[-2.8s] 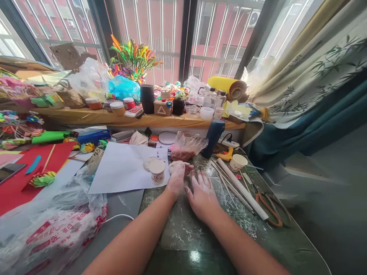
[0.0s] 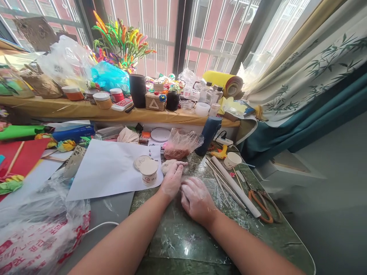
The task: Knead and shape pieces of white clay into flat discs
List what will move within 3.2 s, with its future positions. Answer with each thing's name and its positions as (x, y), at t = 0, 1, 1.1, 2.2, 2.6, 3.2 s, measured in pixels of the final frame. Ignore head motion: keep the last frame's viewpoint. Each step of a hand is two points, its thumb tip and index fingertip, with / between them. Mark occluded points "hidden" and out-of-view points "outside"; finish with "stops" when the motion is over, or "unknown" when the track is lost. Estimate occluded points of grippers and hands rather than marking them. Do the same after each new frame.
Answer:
small piece of white clay: hidden (190, 181) (189, 180) (198, 191) (202, 196) (207, 200)
right hand: (183, 194)/(179, 192) (193, 178)/(193, 183) (187, 182)/(192, 189) (181, 207)/(185, 185) (203, 186)/(199, 180) (208, 192)/(197, 190)

